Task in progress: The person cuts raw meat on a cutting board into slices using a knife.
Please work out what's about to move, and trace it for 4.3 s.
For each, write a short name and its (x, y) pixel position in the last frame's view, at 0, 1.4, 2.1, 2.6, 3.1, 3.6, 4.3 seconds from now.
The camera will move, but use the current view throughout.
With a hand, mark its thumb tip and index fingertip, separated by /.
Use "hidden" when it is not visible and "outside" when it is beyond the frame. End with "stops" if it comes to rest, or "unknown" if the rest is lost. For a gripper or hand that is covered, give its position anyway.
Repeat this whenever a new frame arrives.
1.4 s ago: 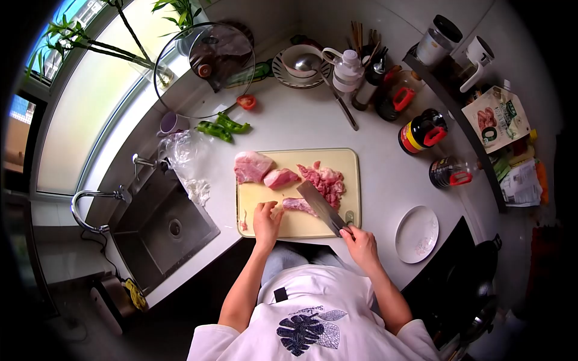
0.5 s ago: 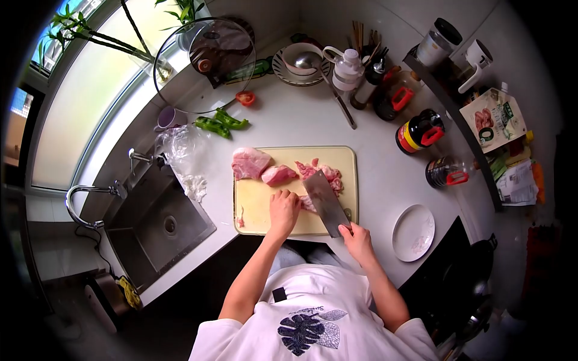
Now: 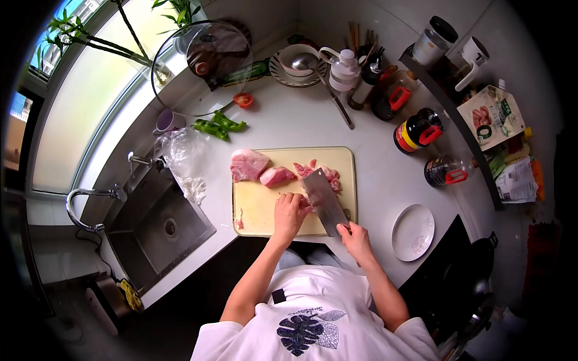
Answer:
steel cleaver: (325, 201) (310, 194) (306, 192) (307, 190) (303, 190) (316, 202) (326, 197)
strip of raw pork: (306, 204) (303, 205) (300, 202) (291, 200) (289, 201) (294, 205) (303, 204)
left hand: (306, 207)/(303, 200) (305, 206)/(303, 204) (302, 205)/(300, 203) (300, 206)/(298, 205) (298, 207)/(296, 208) (291, 210)/(289, 211) (303, 202)/(303, 208)
right hand: (339, 225)/(343, 233) (327, 218)/(331, 220) (323, 215)/(327, 217) (322, 213)/(327, 219) (318, 211)/(324, 221) (333, 226)/(337, 233) (339, 224)/(342, 228)

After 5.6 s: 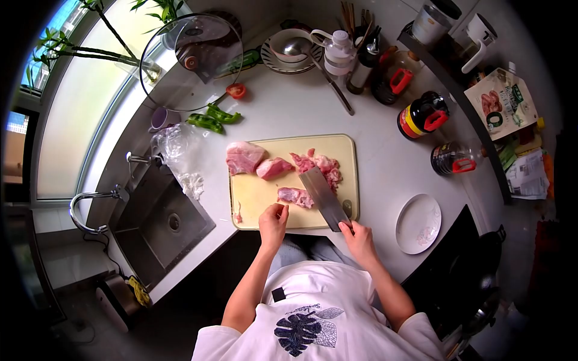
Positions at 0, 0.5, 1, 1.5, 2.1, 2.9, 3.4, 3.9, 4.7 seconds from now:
steel cleaver: (324, 199) (325, 196) (321, 191) (314, 193) (317, 202) (320, 189) (317, 188) (303, 187) (311, 204)
left hand: (287, 207)/(285, 210) (305, 200)/(302, 194) (301, 195)/(300, 194) (299, 195)/(298, 193) (295, 198)/(295, 194) (293, 204)/(292, 199) (302, 200)/(298, 197) (295, 203)/(292, 204) (290, 198)/(288, 202)
right hand: (342, 224)/(345, 229) (340, 223)/(343, 227) (334, 217)/(338, 225) (330, 218)/(336, 224) (334, 223)/(339, 226) (336, 214)/(340, 223) (332, 213)/(336, 219) (320, 212)/(324, 216) (329, 221)/(335, 229)

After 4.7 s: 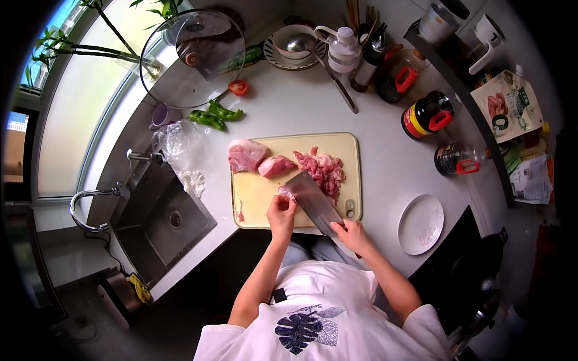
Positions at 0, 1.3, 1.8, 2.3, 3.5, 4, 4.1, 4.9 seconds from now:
steel cleaver: (313, 203) (321, 188) (315, 194) (306, 207) (310, 202) (303, 210) (300, 214) (305, 211)
strip of raw pork: (286, 193) (300, 192) (297, 194) (300, 195) (297, 199) (299, 194) stops
left hand: (293, 197)/(290, 201) (297, 193)/(295, 192) (297, 198)/(296, 198) (296, 201)/(295, 202) (285, 206)/(286, 209) (276, 219)/(276, 212) (287, 222)/(288, 210) (289, 224)/(292, 210)
right hand: (332, 221)/(337, 228) (337, 217)/(340, 220) (336, 218)/(341, 222) (329, 224)/(336, 226) (335, 223)/(343, 226) (327, 229)/(337, 232) stops

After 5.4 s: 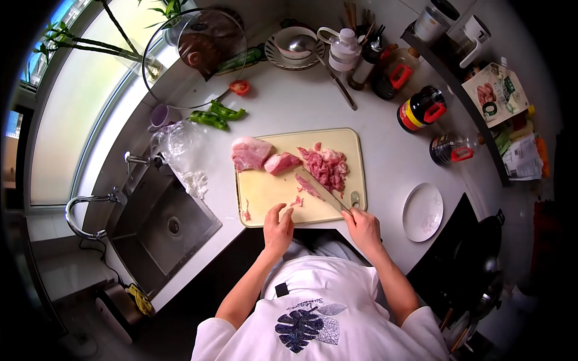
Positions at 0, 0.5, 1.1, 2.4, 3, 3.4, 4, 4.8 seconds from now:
steel cleaver: (322, 190) (328, 188) (319, 190) (333, 190) (336, 189) (332, 188) (334, 189) (327, 188)
small pink meat scrap: (296, 202) (277, 205) (255, 207) stops
left hand: (293, 219)/(292, 208) (267, 210)/(265, 208) (290, 203)/(283, 195) (298, 185)/(296, 180) (309, 180)/(308, 178) (306, 186)/(307, 182) (309, 183)/(311, 178) (307, 183)/(305, 177)
right hand: (344, 213)/(350, 217) (349, 213)/(353, 216) (342, 214)/(347, 219) (352, 212)/(355, 216) (355, 211)/(358, 212) (352, 210)/(355, 211) (352, 211)/(357, 217) (342, 210)/(348, 217)

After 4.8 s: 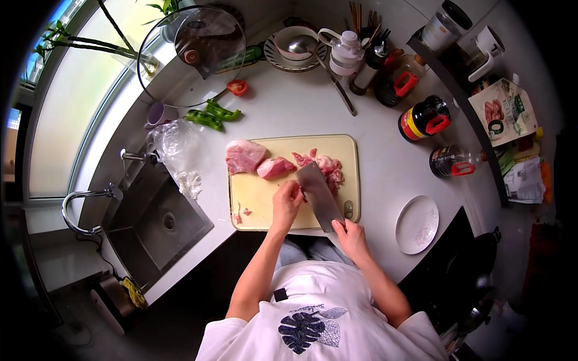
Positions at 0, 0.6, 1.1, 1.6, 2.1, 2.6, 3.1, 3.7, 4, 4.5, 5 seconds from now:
steel cleaver: (320, 197) (313, 168) (311, 187) (312, 198) (306, 191) (299, 175) (307, 204) (311, 190) (310, 202) (300, 190) (313, 198)
left hand: (300, 190)/(298, 185) (289, 191)/(288, 190) (291, 191)/(291, 190) (294, 190)/(292, 188) (288, 184)/(289, 187) (282, 197)/(281, 200) (287, 195)/(287, 197) (291, 189)/(293, 196) (289, 190)/(290, 196) (286, 194)/(290, 200) (288, 192)/(286, 192)
right hand: (333, 221)/(339, 228) (327, 195)/(330, 204) (327, 212)/(331, 216) (332, 223)/(336, 227) (323, 215)/(327, 220) (319, 201)/(323, 206) (327, 224)/(335, 229) (329, 211)/(335, 217) (332, 228)/(338, 232) (320, 211)/(327, 216) (334, 221)/(340, 227)

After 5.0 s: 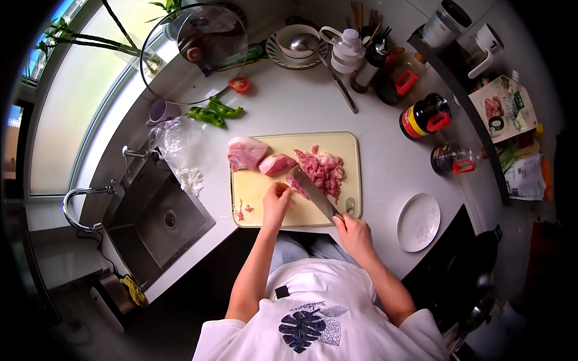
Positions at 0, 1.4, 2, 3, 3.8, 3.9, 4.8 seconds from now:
steel cleaver: (315, 194) (306, 195) (313, 188) (298, 197) (308, 192) (306, 195) (299, 203)
left hand: (289, 189)/(288, 188) (293, 189)/(291, 192) (285, 192)/(287, 192) (287, 193)/(289, 196) (282, 201)/(288, 198) (279, 204)/(285, 200) (240, 211)/(237, 208)
right hand: (336, 218)/(342, 224) (327, 217)/(333, 222) (333, 210)/(339, 214) (317, 215)/(325, 220) (332, 212)/(339, 217) (332, 216)/(341, 221) (325, 225)/(334, 229)

